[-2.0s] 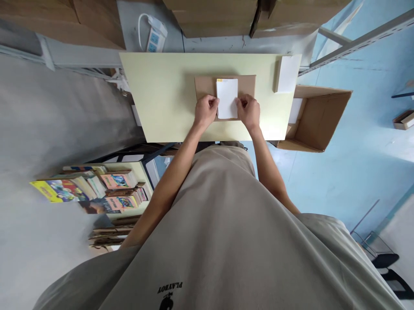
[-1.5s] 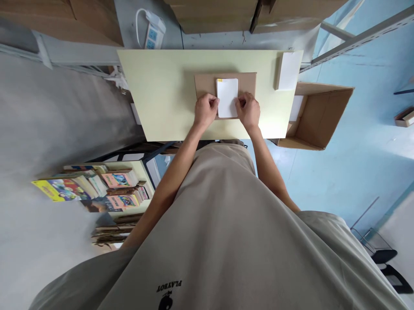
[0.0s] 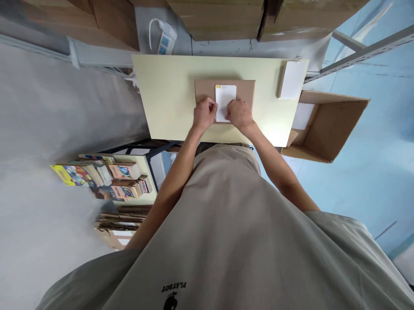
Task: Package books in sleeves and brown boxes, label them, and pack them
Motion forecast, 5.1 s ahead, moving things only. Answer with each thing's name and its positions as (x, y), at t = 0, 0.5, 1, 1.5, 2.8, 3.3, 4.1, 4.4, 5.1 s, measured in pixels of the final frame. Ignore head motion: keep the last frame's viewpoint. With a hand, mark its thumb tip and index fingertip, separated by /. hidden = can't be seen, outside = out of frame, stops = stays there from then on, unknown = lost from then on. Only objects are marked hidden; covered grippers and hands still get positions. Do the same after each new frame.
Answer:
brown box with one white strip: (224, 101) (224, 101) (224, 101) (224, 101) (227, 106) (240, 139) (268, 134) (327, 135) (331, 121)
left hand: (219, 102)/(217, 105) (218, 100)/(216, 105) (216, 102)/(218, 106) (221, 117)/(220, 114) (204, 121)/(207, 123) (217, 126)/(219, 124) (252, 117)/(251, 115) (337, 131)/(336, 122) (340, 119)/(343, 108)
right hand: (223, 115)/(226, 113) (224, 114)/(223, 116) (221, 106)/(223, 111) (218, 83)/(225, 99) (246, 131)/(250, 121) unknown

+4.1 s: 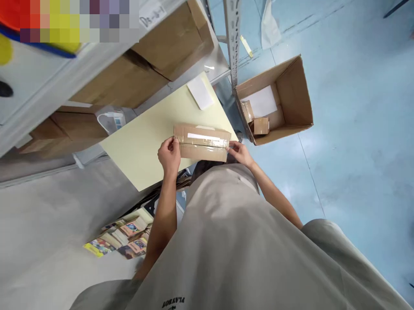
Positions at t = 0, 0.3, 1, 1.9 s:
brown box with one white strip: (202, 143) (242, 120) (259, 103) (256, 102)
left hand: (176, 139)/(178, 138) (244, 109)/(243, 102) (267, 90)/(266, 79) (216, 146)/(219, 139)
right hand: (223, 147)/(225, 145) (268, 135)/(262, 134) (271, 114)/(273, 113) (252, 135)/(254, 135)

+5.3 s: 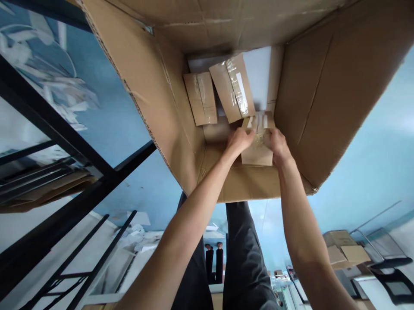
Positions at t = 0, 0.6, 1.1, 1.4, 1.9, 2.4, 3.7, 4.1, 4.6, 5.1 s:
brown box with two white strips: (258, 138) (247, 143) (276, 126) (249, 136) (277, 125) (265, 79) (265, 79) (265, 79) hidden hidden
left hand: (253, 130)/(247, 136) (244, 144)/(236, 152) (273, 133)/(261, 136) (247, 149)/(240, 149) (273, 126)/(262, 128) (224, 125)/(224, 126) unknown

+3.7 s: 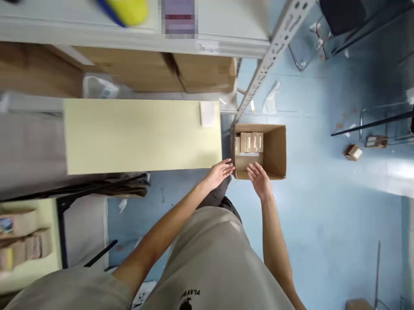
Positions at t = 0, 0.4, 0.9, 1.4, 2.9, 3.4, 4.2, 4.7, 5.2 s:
left hand: (229, 166)/(230, 160) (140, 204)/(142, 192) outside outside (21, 259)/(24, 264) (16, 265)/(15, 268) outside outside outside
right hand: (258, 165)/(254, 163) (185, 200)/(189, 189) outside outside outside outside outside outside outside

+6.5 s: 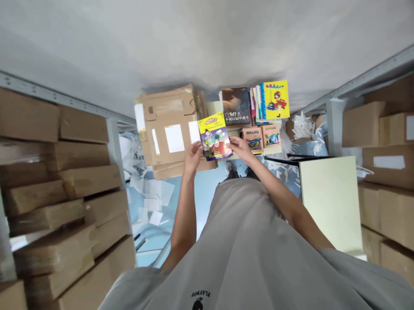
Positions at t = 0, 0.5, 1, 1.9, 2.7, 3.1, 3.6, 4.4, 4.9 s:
yellow and purple cartoon book: (215, 137) (310, 175) (359, 206) (412, 239) outside outside outside outside outside
left hand: (204, 145)/(200, 143) (291, 166)/(283, 167) (341, 198)/(327, 192) (391, 240)/(378, 231) outside/(389, 229) (397, 257)/(404, 250) outside/(395, 229) outside/(403, 230) outside/(381, 221)
right hand: (223, 144)/(226, 141) (312, 191)/(307, 187) (357, 223)/(345, 213) (394, 234)/(388, 225) outside/(398, 238) outside/(397, 238) outside/(404, 245) outside outside/(395, 250)

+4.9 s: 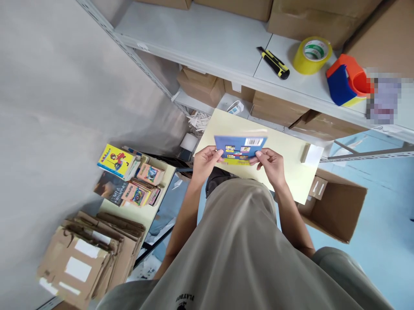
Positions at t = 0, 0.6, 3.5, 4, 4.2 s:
yellow and purple cartoon book: (240, 149) (241, 156) hidden (216, 134) (216, 134)
white foam sleeve: hidden hidden (208, 146) (200, 138) (195, 134)
left hand: (224, 150)/(221, 152) (213, 146)/(222, 153) (207, 153)/(208, 153) (195, 141)/(187, 131) (193, 142)/(185, 132)
right hand: (256, 151)/(255, 155) (257, 148)/(251, 156) (211, 145)/(213, 145) unknown

